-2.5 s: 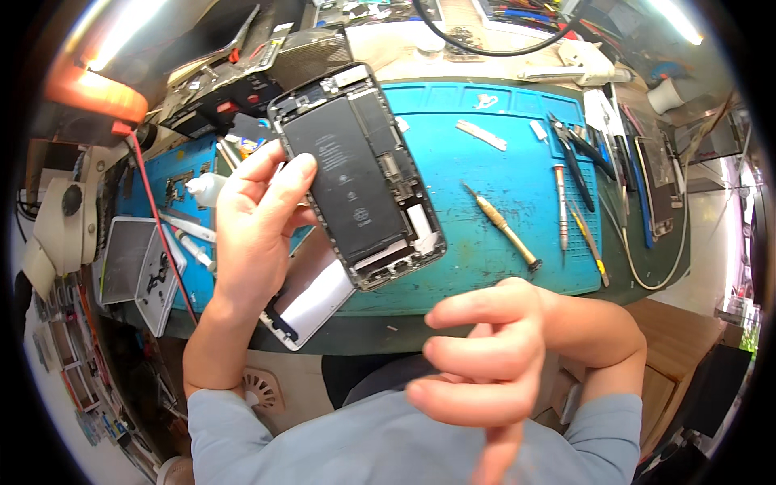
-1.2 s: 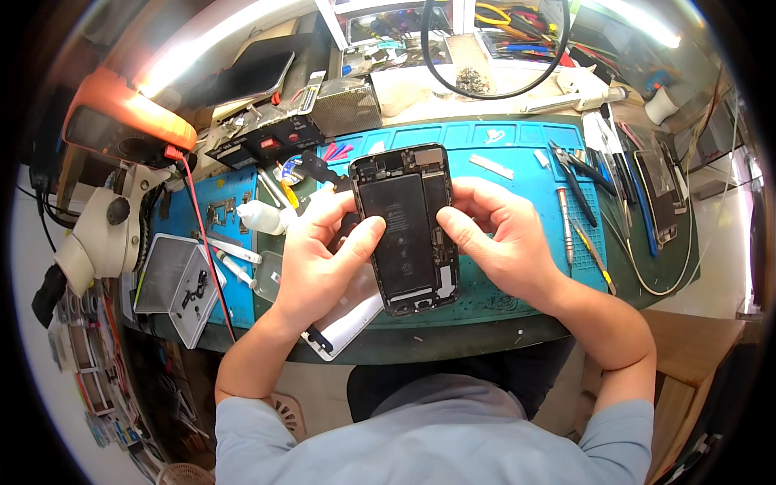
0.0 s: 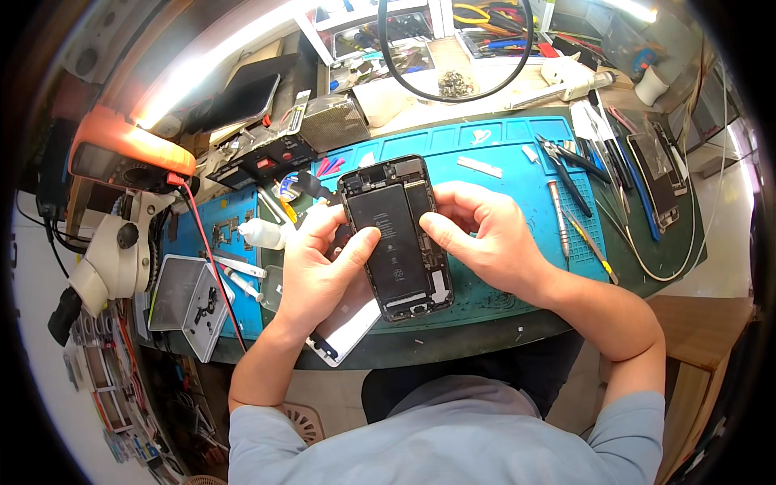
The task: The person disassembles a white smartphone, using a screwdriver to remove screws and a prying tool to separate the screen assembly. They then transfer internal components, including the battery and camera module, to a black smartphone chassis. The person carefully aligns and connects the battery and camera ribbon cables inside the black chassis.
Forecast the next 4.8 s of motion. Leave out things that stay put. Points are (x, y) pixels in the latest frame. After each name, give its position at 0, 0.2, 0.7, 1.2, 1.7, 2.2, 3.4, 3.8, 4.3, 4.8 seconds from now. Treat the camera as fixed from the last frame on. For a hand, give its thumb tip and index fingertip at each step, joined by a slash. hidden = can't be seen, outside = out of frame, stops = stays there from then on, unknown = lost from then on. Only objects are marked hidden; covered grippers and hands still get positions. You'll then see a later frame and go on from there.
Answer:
black smartphone chassis with battery: (396, 238) (397, 238) (396, 238) (396, 238) (395, 237) (395, 237) (396, 242) (398, 237) (497, 158) (488, 158)
black L-shaped flex cable: (319, 189) (320, 189) (319, 189) (321, 189) (321, 188) (320, 188) (321, 188) (319, 188) (338, 199) (340, 196)
left hand: (374, 235)/(376, 210) (375, 234)/(377, 209) (375, 235)/(376, 209) (354, 220)/(372, 214) (346, 214)/(371, 219) (346, 215)/(372, 218) (343, 211)/(365, 214) (340, 209)/(364, 211) (357, 221)/(353, 219) (353, 216)/(337, 201)
right hand: (427, 224)/(416, 211) (428, 223)/(416, 211) (428, 222)/(416, 210) (426, 222)/(416, 211) (427, 221)/(416, 210) (426, 221)/(416, 210) (427, 221)/(411, 204) (430, 221)/(409, 195) (507, 123)/(503, 114) (510, 126)/(505, 112)

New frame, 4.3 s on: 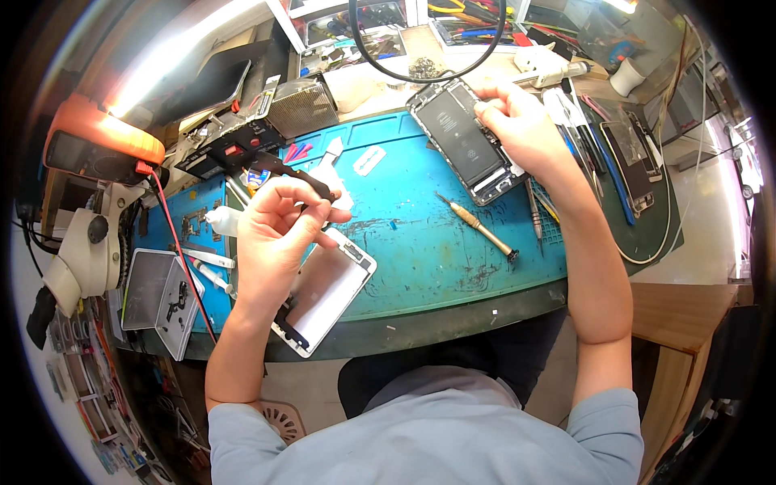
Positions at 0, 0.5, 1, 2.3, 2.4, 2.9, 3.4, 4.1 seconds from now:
black L-shaped flex cable: (303, 181) (305, 178) (315, 171) (339, 177) (385, 228) (429, 291) stops
left hand: (324, 205)/(320, 204) (319, 200)/(303, 185) (315, 198)/(300, 168) (324, 201)/(325, 170) (354, 247)/(365, 220) (392, 304)/(412, 280) (391, 313)/(417, 294) (214, 174)/(260, 154)

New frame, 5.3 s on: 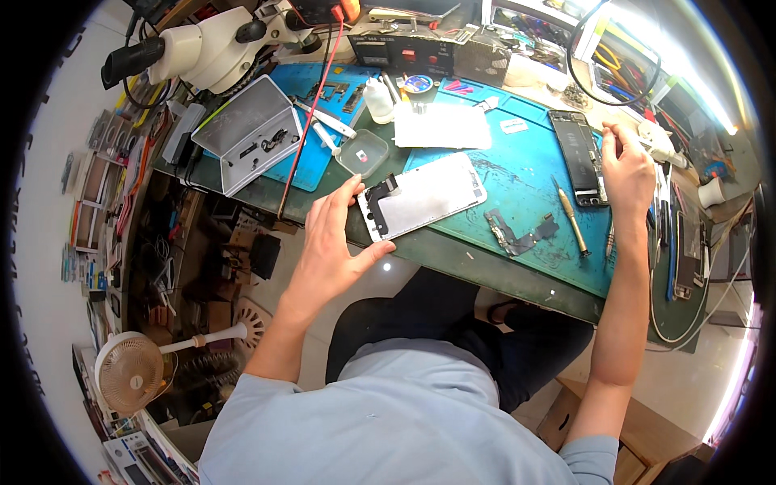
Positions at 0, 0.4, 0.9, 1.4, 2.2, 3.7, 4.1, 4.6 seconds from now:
left hand: (392, 248)/(358, 178) (383, 246)/(364, 177) (385, 249)/(361, 177) (344, 243)/(336, 212) (377, 352)/(358, 325) (307, 353)/(300, 332) (297, 358)/(294, 337) (299, 356)/(298, 337)
right hand: (609, 130)/(608, 127) (607, 131)/(606, 125) (605, 130)/(604, 125) (616, 129)/(615, 121) (616, 111)/(615, 94) (302, 253)/(285, 236) (304, 198)/(307, 165) (320, 208)/(317, 181)

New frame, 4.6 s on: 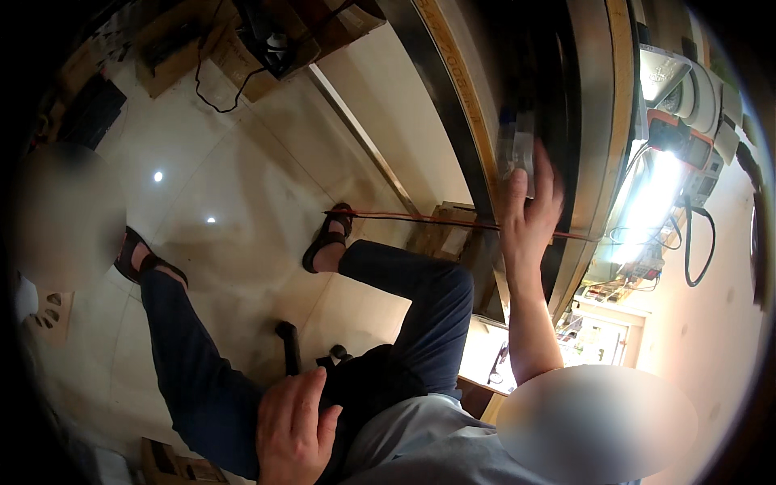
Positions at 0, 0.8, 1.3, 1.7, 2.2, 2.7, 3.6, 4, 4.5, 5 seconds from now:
left hand: (338, 408)/(319, 372) (343, 411)/(330, 378) (289, 372)/(284, 351) (278, 388)/(277, 377) (282, 369)/(285, 355) (284, 372)/(281, 359) (313, 326)/(322, 302) (518, 296)/(553, 274) (570, 270)/(614, 227) (607, 250)/(646, 228)
right hand: (516, 175)/(538, 148) (515, 187)/(540, 162) (306, 344)/(298, 337) (242, 303)/(225, 321) (234, 295)/(214, 305) (236, 290)/(210, 298) (285, 299)/(271, 299) (559, 334)/(554, 325) (590, 239)/(592, 231) (565, 229)/(576, 224)

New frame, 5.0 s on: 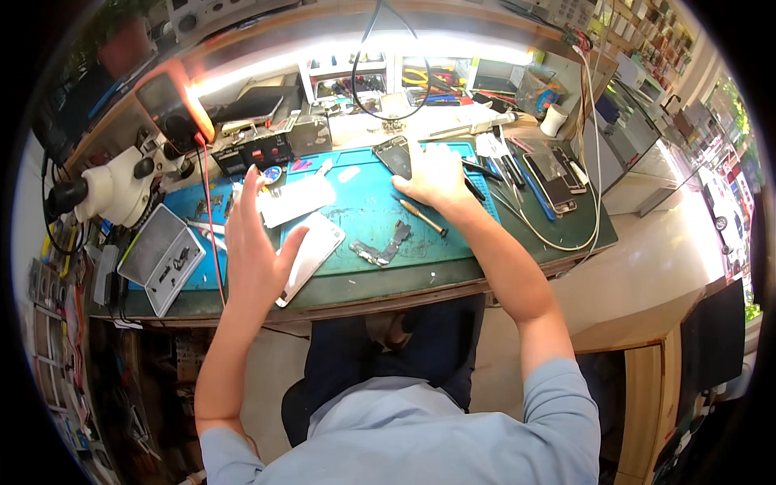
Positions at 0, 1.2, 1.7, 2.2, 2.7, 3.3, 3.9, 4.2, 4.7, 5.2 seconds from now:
black smartphone chassis with battery: (404, 162) (344, 193) (433, 165) (433, 168) (417, 171) (417, 171) (415, 169) (408, 168) (337, 186) (313, 165)
black L-shaped flex cable: (387, 252) (387, 252) (387, 252) (387, 252) (384, 251) (430, 166) (428, 183) (424, 176) (367, 181) (342, 185)
left hand: (303, 228)/(252, 170) (323, 184)/(334, 172) (292, 162)/(295, 145) (306, 217)/(311, 198) (301, 191)/(299, 176) (322, 192)/(326, 177) (401, 160)/(398, 165) (394, 165)/(398, 166) (310, 181)/(327, 178) (293, 177)/(312, 167)
right hand: (395, 180)/(419, 139) (371, 186)/(364, 181) (444, 145)/(441, 148) (444, 152)/(447, 151) (403, 243)/(415, 220) (428, 142)/(424, 141) (426, 171)/(427, 152) (428, 164)/(424, 155) (376, 154)/(369, 154) (351, 194)/(348, 160)

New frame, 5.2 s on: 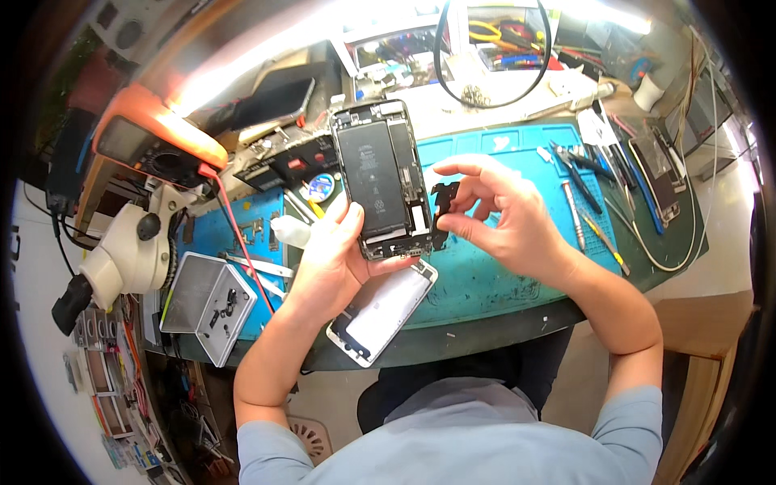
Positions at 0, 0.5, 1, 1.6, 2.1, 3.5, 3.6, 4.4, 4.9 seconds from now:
black smartphone chassis with battery: (383, 179) (403, 198) (396, 193) (391, 188) (391, 187) (391, 194) (391, 195) (398, 201) (406, 208)
black L-shaped flex cable: (439, 223) (434, 224) (432, 229) (432, 230) (432, 233) (427, 236) (427, 237) (432, 241) (439, 248)
left hand: (358, 203)/(381, 179) (378, 221)/(401, 197) (385, 229)/(391, 193) (386, 238)/(389, 194) (393, 244)/(388, 195) (410, 261)/(390, 201) (411, 261)/(391, 202) (412, 263)/(394, 206) (414, 270)/(397, 209)
right hand: (446, 224)/(438, 174) (442, 228)/(438, 195) (444, 230)/(438, 208) (442, 236)/(438, 212) (444, 237)/(438, 216) (439, 232)/(440, 217) (439, 231)/(440, 217) (446, 223)/(442, 207) (447, 214)/(453, 193)

